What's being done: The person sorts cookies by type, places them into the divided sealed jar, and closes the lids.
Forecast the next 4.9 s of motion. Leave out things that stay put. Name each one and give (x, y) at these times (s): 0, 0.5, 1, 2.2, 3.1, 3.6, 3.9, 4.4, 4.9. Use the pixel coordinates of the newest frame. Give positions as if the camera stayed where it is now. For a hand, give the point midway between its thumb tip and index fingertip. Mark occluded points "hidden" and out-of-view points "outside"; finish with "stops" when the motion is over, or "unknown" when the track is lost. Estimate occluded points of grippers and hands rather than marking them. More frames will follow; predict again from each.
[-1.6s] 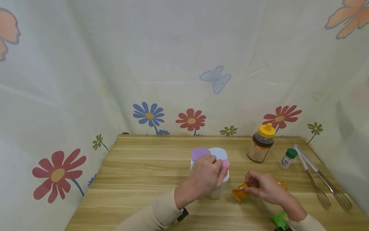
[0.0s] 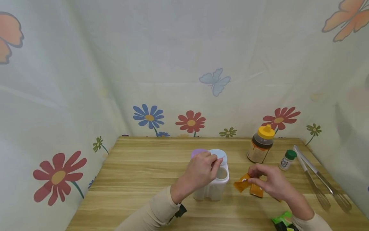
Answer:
pink flip lid of the divided jar: (220, 160) (218, 158) (217, 156) (215, 155) stops
orange cookie packet: (243, 183) (241, 177) (237, 173) (225, 168) (221, 171) (220, 172) stops
right hand: (243, 177) (243, 173) (239, 168) (228, 164) (221, 167) (219, 170) (217, 173) (219, 173) (220, 174)

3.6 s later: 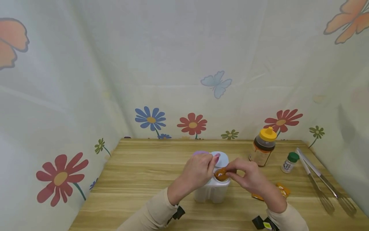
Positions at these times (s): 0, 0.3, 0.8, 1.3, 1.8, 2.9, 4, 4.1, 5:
right hand: (221, 172) (219, 175) (221, 176) (222, 176) (223, 180) (227, 176) (240, 181) (240, 181) (245, 182)

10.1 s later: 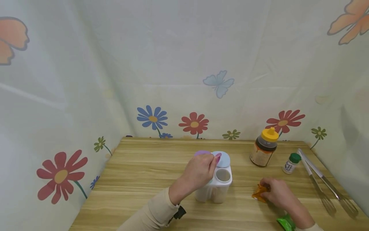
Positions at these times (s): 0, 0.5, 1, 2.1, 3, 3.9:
orange cookie packet: (260, 192) (258, 190) (257, 185) (254, 179) (250, 175) (244, 171)
right hand: (255, 189) (255, 185) (254, 180) (255, 176) (251, 172) (245, 167)

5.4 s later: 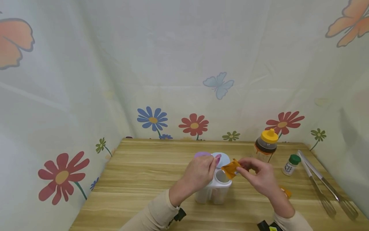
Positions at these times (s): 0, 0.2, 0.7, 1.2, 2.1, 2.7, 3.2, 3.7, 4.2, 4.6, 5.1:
orange cookie packet: (231, 169) (230, 169) (226, 170) (222, 176) (222, 179) hidden hidden hidden hidden hidden hidden
right hand: (234, 165) (232, 165) (226, 169) (220, 176) (222, 178) (225, 179) (228, 175) (235, 173) (242, 173) (247, 171) (252, 173)

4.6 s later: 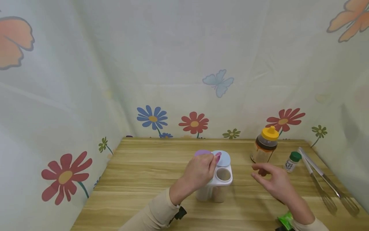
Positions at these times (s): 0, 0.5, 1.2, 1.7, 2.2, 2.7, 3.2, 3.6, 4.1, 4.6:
orange cookie packet: (281, 194) (281, 194) (281, 194) (281, 194) (279, 194) (278, 194) (277, 194) (276, 192) (268, 184) (265, 180)
right hand: (246, 169) (252, 170) (263, 173) (270, 178) (271, 184) (271, 185) (271, 187) (271, 185) (267, 181) (264, 177)

